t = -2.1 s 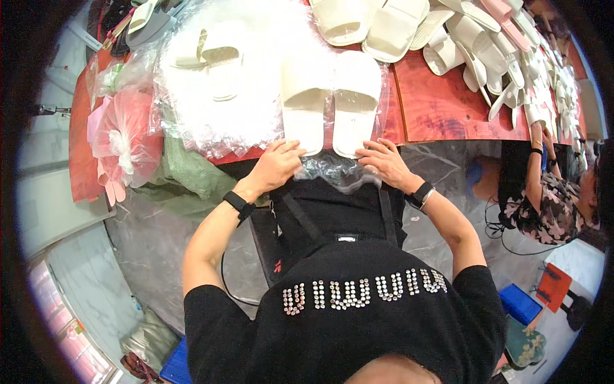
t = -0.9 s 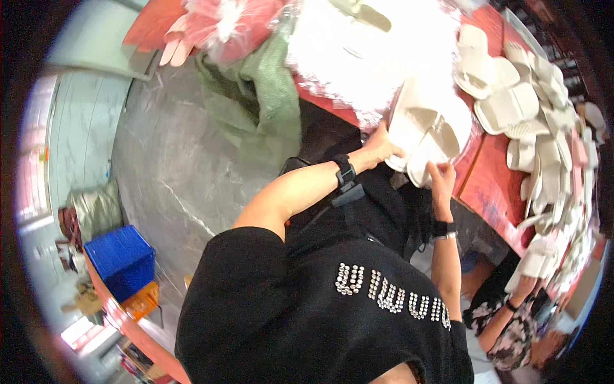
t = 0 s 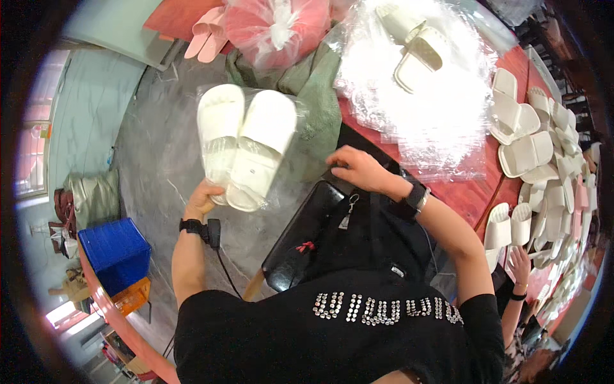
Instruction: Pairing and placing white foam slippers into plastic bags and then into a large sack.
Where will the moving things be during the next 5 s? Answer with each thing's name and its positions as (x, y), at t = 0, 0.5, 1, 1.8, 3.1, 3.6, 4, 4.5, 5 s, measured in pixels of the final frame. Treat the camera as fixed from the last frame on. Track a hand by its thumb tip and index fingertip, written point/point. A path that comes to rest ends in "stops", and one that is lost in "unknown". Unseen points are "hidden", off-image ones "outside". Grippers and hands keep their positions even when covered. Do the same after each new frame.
bagged pair of white slippers: (246, 144) (277, 136) (285, 135) hidden hidden hidden hidden hidden hidden
large green woven sack: (307, 101) (294, 93) (293, 120) (312, 113) (323, 116) stops
clear plastic bag: hidden hidden hidden hidden (449, 131) (486, 139) (482, 176) (483, 179) (521, 159)
left hand: (224, 189)/(230, 168) (262, 154)/(267, 142) (276, 154)/(270, 153) (283, 119)/(281, 114) (435, 118)/(432, 108) (434, 91)/(429, 61) (434, 95)/(433, 68) (469, 216)/(484, 194) (499, 122)/(499, 116)
right hand: (336, 174)/(330, 163) (333, 153)/(332, 146) (352, 184)/(349, 186) (353, 175)/(347, 170) (493, 130)/(471, 120) (511, 166)/(506, 151) (499, 211)/(501, 205) (489, 206)/(485, 204) (471, 195)/(501, 190)

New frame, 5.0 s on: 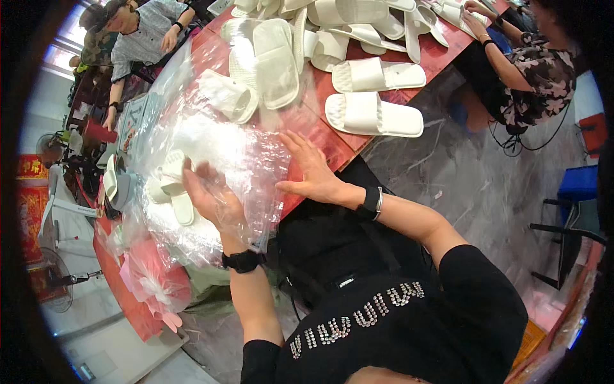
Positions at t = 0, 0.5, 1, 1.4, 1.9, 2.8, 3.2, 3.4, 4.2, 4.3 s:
pair of white slippers with bumpy insoles: (376, 95) (376, 95) (376, 95) (376, 95) (367, 103) (242, 229) (239, 219) (240, 217) (227, 239) (239, 237)
clear plastic bag: (230, 134) (258, 160) (273, 164) (284, 167) stops
left hand: (197, 172)/(198, 160) (249, 207)/(245, 209) (253, 163)/(243, 152) (379, 113)/(393, 93) (356, 100)/(361, 92) (220, 215)/(218, 216) (245, 223)/(238, 217) (257, 223)/(239, 221) (215, 243)/(210, 229) (227, 248)/(222, 232)
right hand: (283, 184)/(287, 134) (279, 200)/(263, 185) (299, 208)/(279, 206) (290, 212)/(271, 200) (293, 199)/(278, 194) (276, 160)/(270, 150) (283, 167)/(265, 156) (312, 195)/(287, 180) (285, 169)/(290, 168) (283, 168)/(287, 167)

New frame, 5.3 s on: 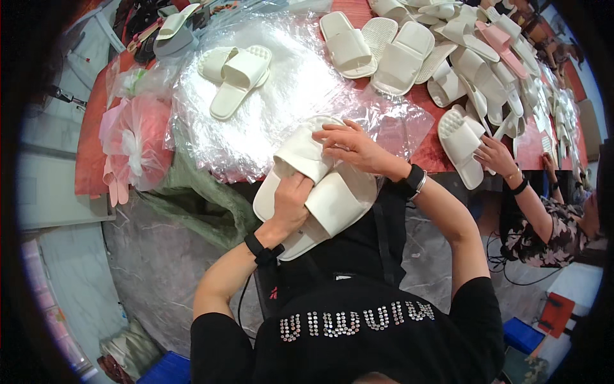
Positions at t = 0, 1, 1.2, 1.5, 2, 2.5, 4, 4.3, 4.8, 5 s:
pair of white slippers with bumpy insoles: (314, 187) (304, 158) (304, 139) (331, 131) (335, 124) (353, 147) (391, 168) (361, 98) (318, 112) (319, 113)
clear plastic bag: (369, 130) (331, 118) (328, 130) (352, 130) (355, 129) (360, 145) (402, 144) (362, 92) (319, 132) (319, 134)
left hand: (318, 188)/(315, 173) (294, 148)/(291, 137) (297, 132)/(295, 119) (331, 158)/(326, 131) (343, 184)/(355, 160) (349, 145)/(345, 133) (302, 68)/(322, 44) (235, 36)/(248, 12) (263, 169)/(269, 162) (285, 205)/(290, 180)
right hand: (330, 154)/(329, 152) (352, 142)/(352, 132) (343, 188)/(339, 180) (355, 185)/(354, 175) (354, 190)/(354, 170) (384, 208)/(376, 188) (500, 157)/(492, 144) (474, 115)/(464, 101) (378, 181)/(372, 171) (386, 186)/(371, 171)

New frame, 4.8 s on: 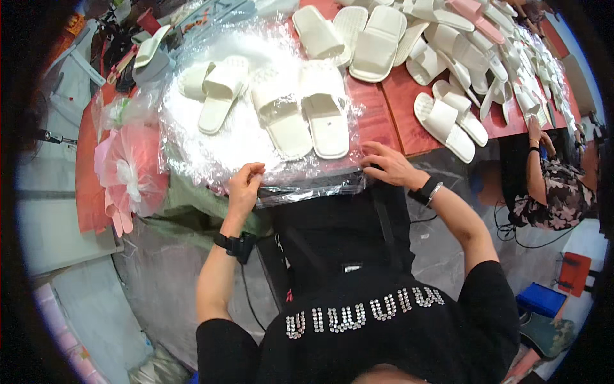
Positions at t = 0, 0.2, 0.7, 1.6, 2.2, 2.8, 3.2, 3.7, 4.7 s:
pair of white slippers with bumpy insoles: (302, 110) (304, 112) (307, 118) (276, 160) (187, 251) (190, 220) hidden hidden hidden
clear plastic bag: (307, 130) (307, 132) (308, 125) (286, 167) (185, 256) (194, 227) hidden hidden hidden
left hand: (258, 175)/(263, 167) (285, 207)/(286, 181) (266, 164)/(265, 159) (250, 182)/(252, 175) (173, 255)/(169, 253) (208, 220)/(206, 220) (226, 198)/(229, 203) (252, 112)/(250, 110) (251, 106)/(247, 79)
right hand: (374, 168)/(366, 160) (382, 172)/(365, 159) (362, 146)/(361, 152) (346, 175)/(331, 176) (263, 236)/(245, 224) (258, 233)/(249, 224) (271, 164)/(267, 157) (321, 139)/(316, 136) (312, 83)/(309, 89)

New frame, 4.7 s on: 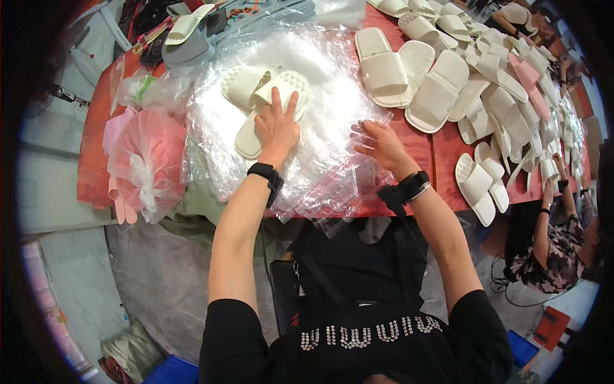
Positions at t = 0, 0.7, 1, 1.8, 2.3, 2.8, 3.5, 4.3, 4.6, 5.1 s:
clear plastic bag: (336, 158) (496, 132) (416, 144) (382, 171) (392, 179) (386, 186) (361, 191) (361, 191) (361, 191) (380, 184)
pair of white slippers with notched straps: (411, 80) (411, 80) (411, 80) (411, 80) (411, 80) (411, 80) (409, 83) (416, 88) (368, 20) (296, 170)
left hand: (292, 124)/(295, 94) (310, 117)/(302, 95) (386, 180)/(369, 133) (314, 145)/(323, 147) (321, 135)/(327, 135) (382, 208)/(383, 172) (401, 74)/(397, 57) (407, 89)/(413, 83) (347, 27)/(347, 15) (251, 188)/(254, 158)
right hand: (366, 120)/(360, 123) (531, 167)/(527, 142) (372, 211)/(372, 201) (430, 191)/(443, 167) (441, 198)/(445, 179) (412, 217)/(423, 192) (385, 225)/(386, 198) (384, 227)/(384, 196) (379, 217)/(386, 185) (369, 162)/(383, 149)

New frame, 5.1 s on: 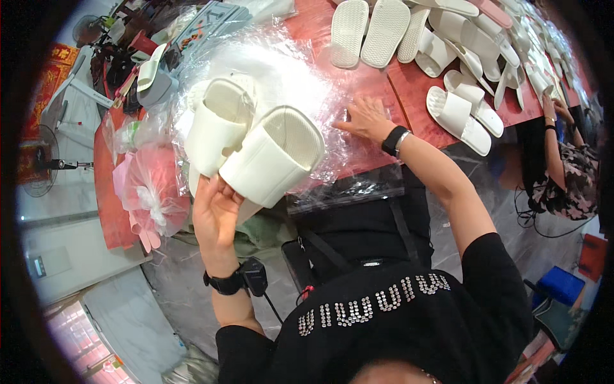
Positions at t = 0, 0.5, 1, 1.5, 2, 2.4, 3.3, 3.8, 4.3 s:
pair of white slippers with notched straps: (249, 154) (280, 153) (293, 140) (299, 143) (306, 135) (313, 146) (306, 134) (259, 148) (283, 187)
left hand: (214, 178)/(215, 155) (258, 184)/(258, 157) (273, 143)/(271, 126) (302, 148)/(285, 133) (296, 130)/(291, 134) (306, 153)/(309, 136) (299, 127)/(297, 118) (248, 149)/(250, 136) (260, 179)/(271, 180)
right hand: (337, 127)/(349, 111) (332, 118)/(326, 91) (323, 132)/(310, 112) (380, 164)/(370, 139) (368, 167)/(364, 138) (378, 153)/(361, 136) (388, 170)/(376, 151) (384, 161)/(375, 148) (374, 154)/(373, 148)

